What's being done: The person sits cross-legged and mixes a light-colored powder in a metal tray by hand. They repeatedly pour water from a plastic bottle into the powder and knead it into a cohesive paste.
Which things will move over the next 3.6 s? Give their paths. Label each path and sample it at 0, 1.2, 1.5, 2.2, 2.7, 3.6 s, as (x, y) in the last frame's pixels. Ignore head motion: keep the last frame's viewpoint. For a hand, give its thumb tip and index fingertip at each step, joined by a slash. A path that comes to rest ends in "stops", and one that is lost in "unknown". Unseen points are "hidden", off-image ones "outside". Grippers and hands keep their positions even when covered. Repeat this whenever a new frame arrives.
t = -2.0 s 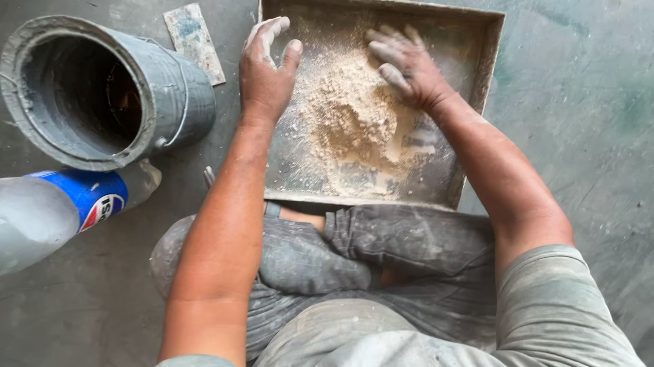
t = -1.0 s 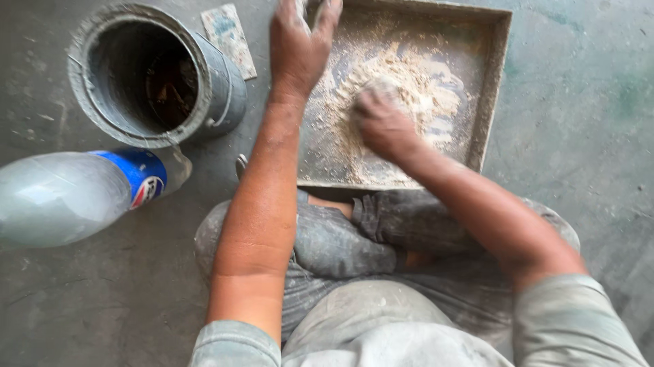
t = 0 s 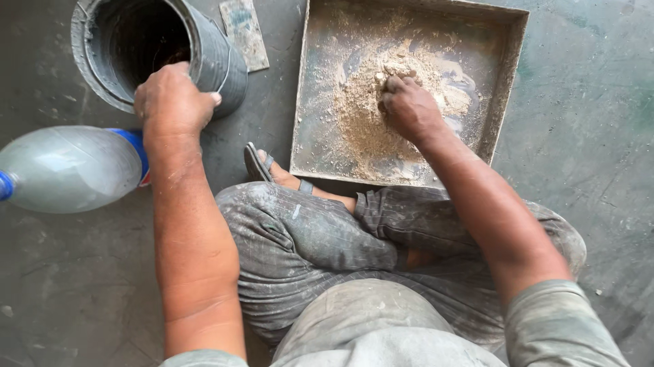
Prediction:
clear plastic Pepsi bottle: (87, 166) (87, 166) (87, 166) (108, 158) (94, 160) (106, 149)
blue bottle cap: (4, 186) (4, 186) (4, 186) (11, 169) outside (9, 158)
grey metal paint can: (158, 53) (137, 56) stops
right hand: (385, 101)/(392, 104) (387, 104)/(385, 109) (396, 110)/(382, 103) (389, 106)/(386, 105) (406, 105)/(389, 101) (401, 89)/(393, 95)

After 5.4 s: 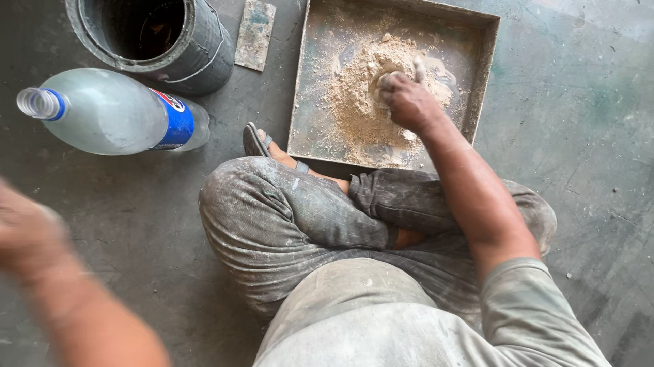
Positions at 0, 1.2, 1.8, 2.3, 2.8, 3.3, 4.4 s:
clear plastic Pepsi bottle: (121, 114) (257, 84) (279, 94) stops
right hand: (397, 94)/(380, 94) (403, 99)/(404, 90) (407, 85)/(408, 73) (399, 88)/(407, 75) (398, 90)/(407, 78) (400, 90)/(409, 76) (410, 85)/(414, 74)

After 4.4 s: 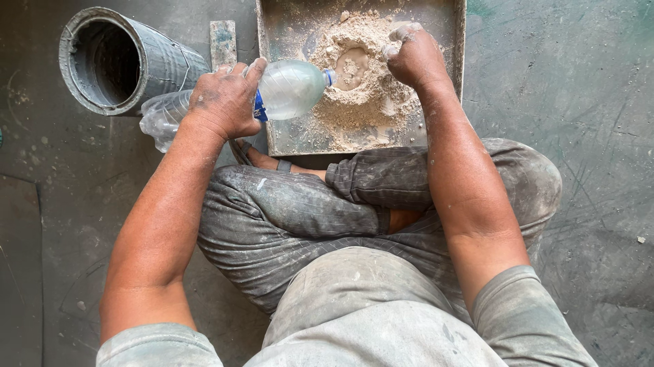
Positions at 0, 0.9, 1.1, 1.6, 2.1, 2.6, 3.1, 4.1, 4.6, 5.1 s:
clear plastic Pepsi bottle: (250, 99) (246, 100) (250, 100) (232, 85) (131, 164) (124, 173) (103, 165) stops
left hand: (250, 123)/(259, 57) (243, 128)/(253, 59) (251, 130)/(252, 61) (244, 126)/(190, 51) (176, 166)/(124, 151) (164, 173)/(112, 181) (152, 150)/(78, 141) (300, 53)/(279, 21) (309, 54)/(292, 26) (290, 30)/(273, 11)
right hand: (388, 50)/(392, 37) (386, 51)/(390, 42) (386, 49)/(384, 33) (342, 94)/(332, 97) (373, 96)/(363, 98) (388, 70)/(381, 70) (344, 59)/(343, 67) (390, 78)/(387, 72) (326, 73)/(324, 69) (365, 90)/(357, 87)

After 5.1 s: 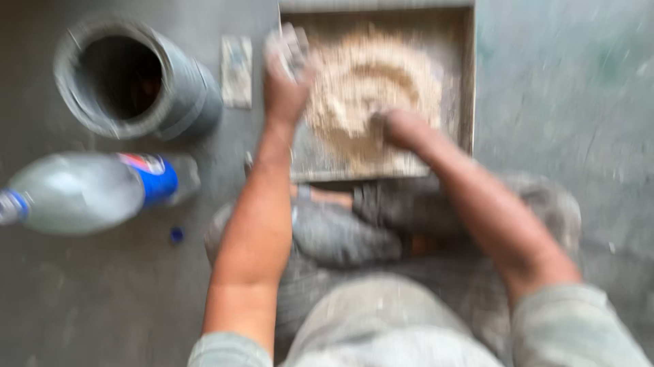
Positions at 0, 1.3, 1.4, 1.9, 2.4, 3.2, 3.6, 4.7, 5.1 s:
left hand: (317, 58)/(300, 38) (299, 29)/(287, 9) (305, 38)/(295, 19) (304, 69)/(285, 52) (288, 73)/(271, 75) (290, 72)/(268, 74) stops
right hand: (377, 116)/(368, 113) (352, 116)/(353, 98) (352, 114)/(354, 98) (348, 112)/(348, 102) (349, 114)/(345, 104) (387, 107)/(376, 100) (392, 128)/(391, 112) (385, 77)/(384, 79) (391, 90)/(390, 104)

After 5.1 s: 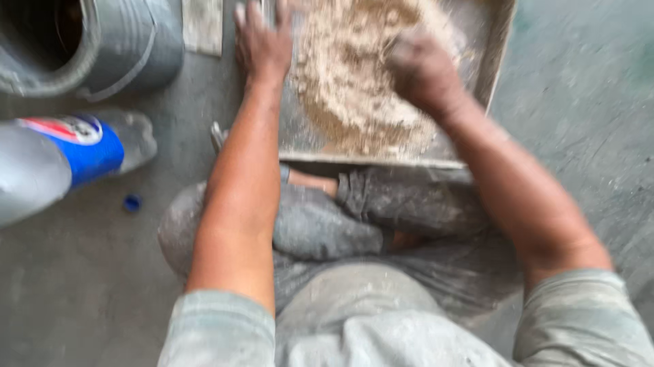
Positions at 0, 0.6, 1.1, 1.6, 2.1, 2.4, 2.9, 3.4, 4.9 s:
left hand: (281, 5)/outside (279, 6)/outside (278, 1)/(249, 0) outside outside outside outside outside outside
right hand: (400, 52)/(397, 70) (396, 162)/(364, 164) (328, 150)/(305, 145) (309, 123)/(288, 108) (313, 9)/(315, 3) outside (317, 130)/(300, 123) (332, 44)/(327, 18) outside

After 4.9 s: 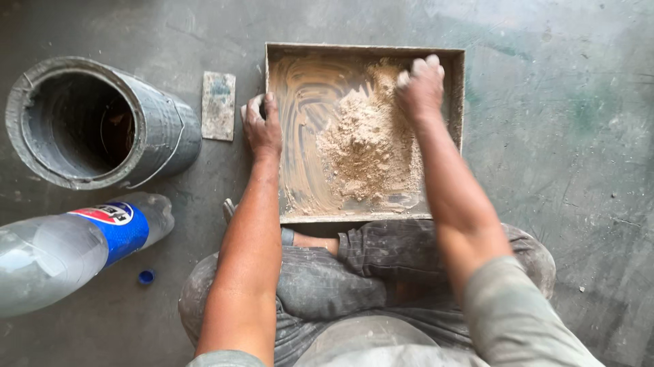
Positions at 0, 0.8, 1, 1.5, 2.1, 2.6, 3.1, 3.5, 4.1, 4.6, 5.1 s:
clear plastic Pepsi bottle: (74, 250) (74, 250) (74, 250) (74, 250) (74, 250) (74, 250) (74, 250) (65, 228) (164, 189) (259, 151) (241, 136)
left hand: (270, 93)/(266, 94) (269, 84)/(264, 86) (268, 86)/(266, 89) (263, 93)/(262, 95) (266, 94)/(265, 95) (273, 92)/(265, 93) (160, 298)/(119, 289) (129, 239)/(26, 279) (204, 223)/(108, 185) (278, 177)/(309, 107) (283, 171)/(325, 95)
right hand: (407, 74)/(406, 73) (347, 157)/(340, 154) (391, 195)/(364, 193) (338, 118)/(341, 120) (342, 174)/(324, 165) (364, 174)/(357, 136) (353, 141)/(352, 106) (348, 118)/(341, 116) (379, 119)/(366, 94) (382, 99)/(379, 89) (366, 99)/(356, 102)

